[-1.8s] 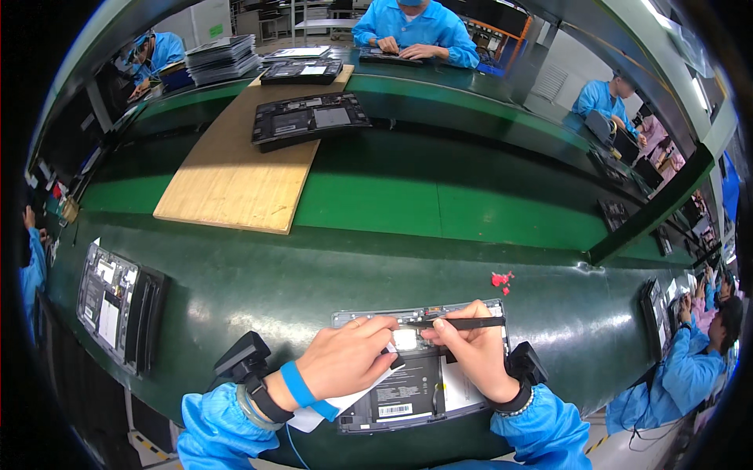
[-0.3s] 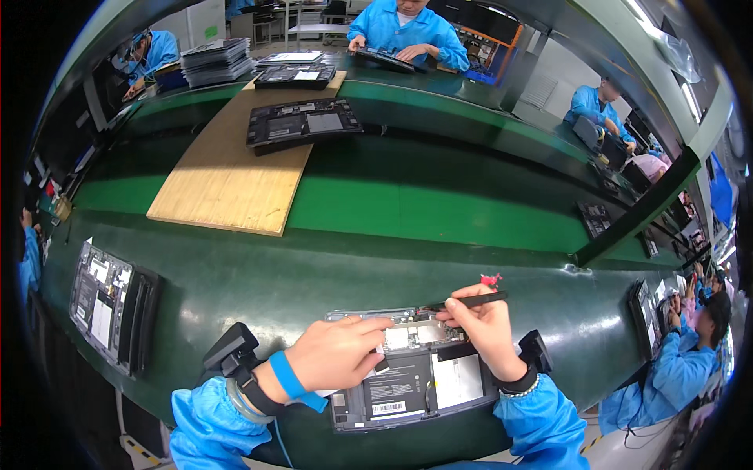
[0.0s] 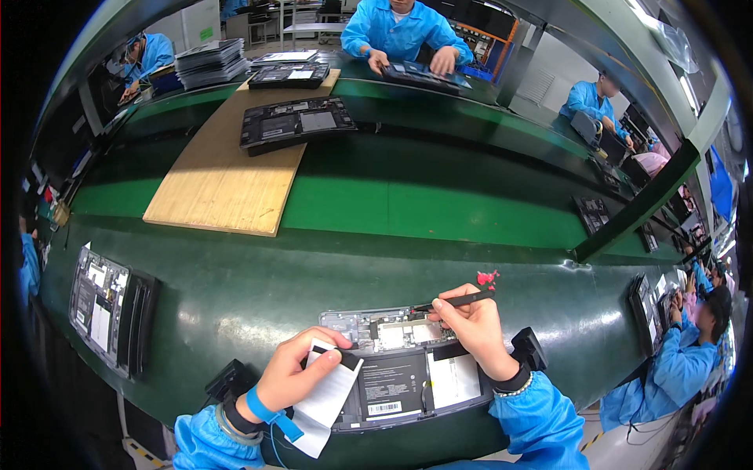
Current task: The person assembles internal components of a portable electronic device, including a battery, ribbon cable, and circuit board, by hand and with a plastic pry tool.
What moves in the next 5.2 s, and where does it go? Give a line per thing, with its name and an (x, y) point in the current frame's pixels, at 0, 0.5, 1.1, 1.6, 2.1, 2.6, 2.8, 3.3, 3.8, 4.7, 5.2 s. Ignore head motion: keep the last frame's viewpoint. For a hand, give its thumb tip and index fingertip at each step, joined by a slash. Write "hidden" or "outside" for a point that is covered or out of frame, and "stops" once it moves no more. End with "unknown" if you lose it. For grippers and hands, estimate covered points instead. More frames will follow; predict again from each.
black tweezers: (456, 301) (525, 280) (528, 334) (483, 251) (432, 172) (598, 310) (597, 295) (599, 286) (601, 277) (546, 347) (537, 326)
white backing sheet with black tape strips: (322, 397) (312, 396) (306, 419) (245, 354) hidden hidden hidden hidden hidden hidden hidden
open laptop chassis with battery: (404, 368) (404, 368) (404, 368) (327, 263) (306, 123) stops
left hand: (340, 360)/(343, 352) (320, 351)/(327, 344) (308, 384)/(309, 378) (217, 303)/(226, 299) (267, 316)/(270, 311) (347, 309)/(348, 301) (393, 321)/(395, 315) (388, 316)/(388, 317) (399, 330)/(402, 331) (404, 325)/(405, 323) (385, 323)/(385, 321)
right hand: (439, 303)/(440, 300) (517, 274)/(517, 274) (518, 339)/(514, 335) (407, 246)/(392, 244) (424, 175)/(413, 183) (591, 308)/(582, 312) (593, 292)/(586, 297) (586, 242)/(587, 240) (599, 270)/(593, 276) (561, 336)/(532, 342) (536, 328)/(527, 317)

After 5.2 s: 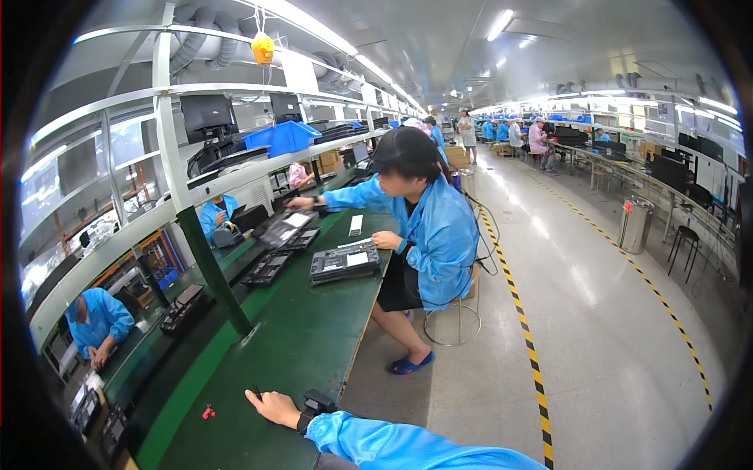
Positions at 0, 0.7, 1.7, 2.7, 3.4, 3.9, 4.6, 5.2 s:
black tweezers: (258, 394) (251, 394) (248, 367) (278, 336) (278, 336) (279, 336) (286, 330) hidden
right hand: (252, 397)/(252, 397) (238, 389)/(249, 401) (237, 365)/(240, 375) (268, 336)/(271, 345) (269, 336)/(272, 345) (270, 336)/(272, 345) (279, 326)/(283, 336) (262, 316)/(266, 320)

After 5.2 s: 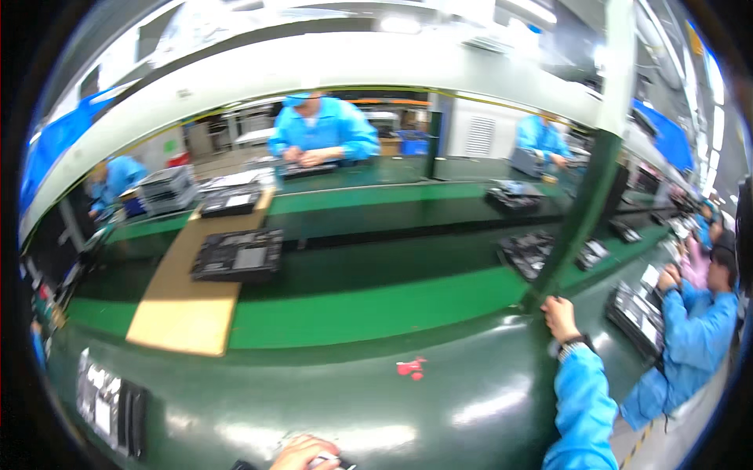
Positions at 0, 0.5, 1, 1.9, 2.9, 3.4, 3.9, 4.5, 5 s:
black tweezers: hidden hidden hidden outside (415, 448) (409, 450) (419, 447) (419, 452) (448, 447)
open laptop chassis with battery: (529, 254) (529, 254) (541, 255) (419, 447) (367, 465) stops
left hand: (334, 464)/(333, 460) (335, 463)/(332, 461) (335, 459)/(332, 457) outside outside/(363, 465) outside outside outside outside
right hand: (548, 298)/(546, 305) (553, 271)/(548, 272) (569, 263)/(557, 260) outside (396, 462)/(392, 449) (389, 465)/(385, 455) (404, 453)/(411, 445) (392, 457)/(400, 452) (428, 451)/(435, 442)

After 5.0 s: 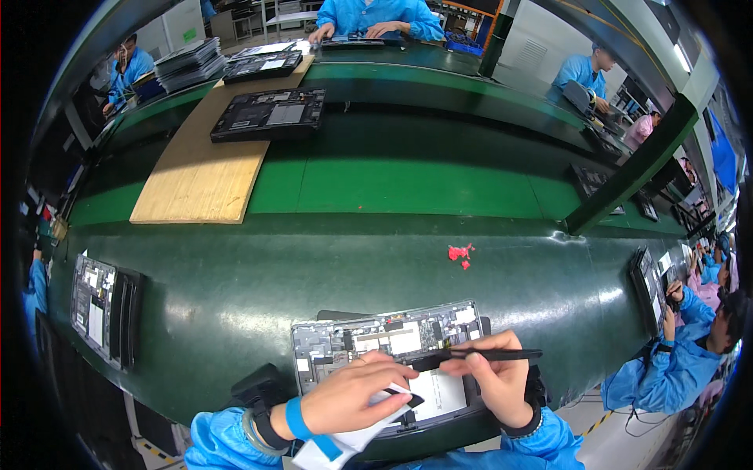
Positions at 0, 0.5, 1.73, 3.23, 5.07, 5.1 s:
black tweezers: (492, 354) (466, 367) (478, 284) (450, 359) (407, 326) (408, 325)
white backing sheet with black tape strips: (353, 432) (360, 426) (361, 412) (342, 428) (295, 428) (296, 428)
left hand: (404, 402)/(405, 391) (408, 387)/(404, 379) (434, 361)/(427, 354) (388, 386)/(383, 379) (350, 371)/(345, 364) (350, 371)/(345, 364)
right hand: (471, 356)/(478, 345) (446, 380)/(440, 364) (463, 300)/(463, 298) (423, 377)/(419, 360) (378, 330)/(391, 327) (378, 330)/(391, 327)

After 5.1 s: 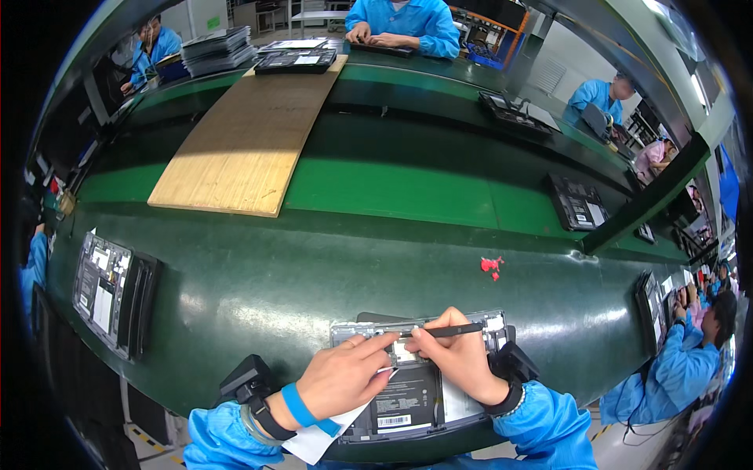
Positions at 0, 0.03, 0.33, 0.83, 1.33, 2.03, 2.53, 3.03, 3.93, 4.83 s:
black tweezers: (445, 331) (445, 330) (481, 313) (476, 307) (524, 270) (525, 374) (429, 184) (359, 127) hidden (523, 319)
white backing sheet with black tape strips: (327, 430) (327, 430) (328, 424) (323, 393) (320, 388) (337, 446) (253, 307) (314, 336) (386, 291) (342, 423)
open laptop chassis with battery: (418, 376) (418, 376) (418, 376) (418, 376) (418, 376) (414, 374) (326, 199) (305, 87) stops
open laptop chassis with battery: (578, 202) (578, 202) (578, 202) (578, 202) (578, 202) (578, 202) (578, 202) (578, 202) (534, 189) (436, 307)
left hand: (388, 373)/(382, 366) (387, 373)/(382, 366) (390, 372)/(382, 368) (338, 342)/(339, 340) (332, 338)/(333, 338) (344, 439)/(345, 436) (209, 270)/(219, 256) (325, 303)/(324, 299) (410, 243)/(409, 239) (331, 399)/(340, 390)
right hand: (417, 334)/(428, 332) (417, 333)/(428, 332) (462, 319)/(467, 309) (455, 312)/(458, 307) (518, 267)/(519, 268) (511, 382)/(505, 378) (414, 197)/(410, 211) (347, 118)/(347, 124) (565, 210)/(570, 212) (510, 318)/(508, 303)

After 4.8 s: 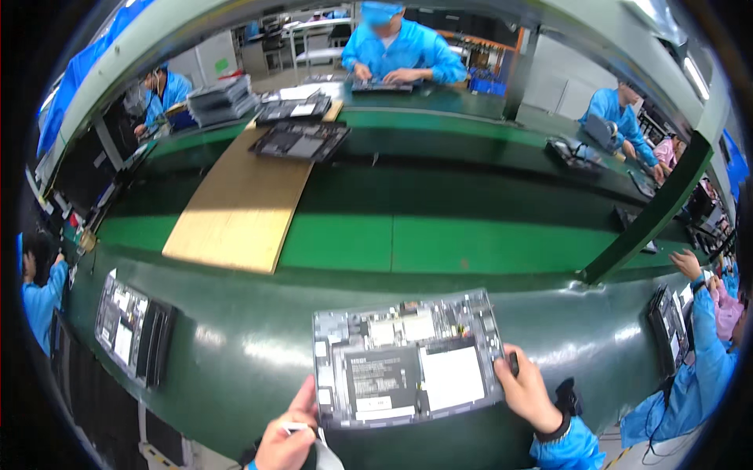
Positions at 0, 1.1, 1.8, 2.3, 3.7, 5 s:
black tweezers: (513, 364) (454, 402) (453, 407) (465, 385) (466, 401) (494, 328)
white backing sheet with black tape strips: (321, 452) (361, 451) (350, 455) (334, 451) (369, 452) (370, 430)
open laptop chassis with battery: (407, 360) (404, 394) stops
left hand: (312, 432)/(322, 425) (395, 416)/(394, 409) (397, 424)/(393, 417) (396, 412)/(394, 408) (405, 417)/(404, 410) (438, 393)/(436, 388)
right hand: (498, 364)/(499, 349) (433, 414)/(428, 397) (426, 419)/(424, 410) (445, 386)/(457, 382) (448, 408)/(448, 398) (481, 334)/(480, 334)

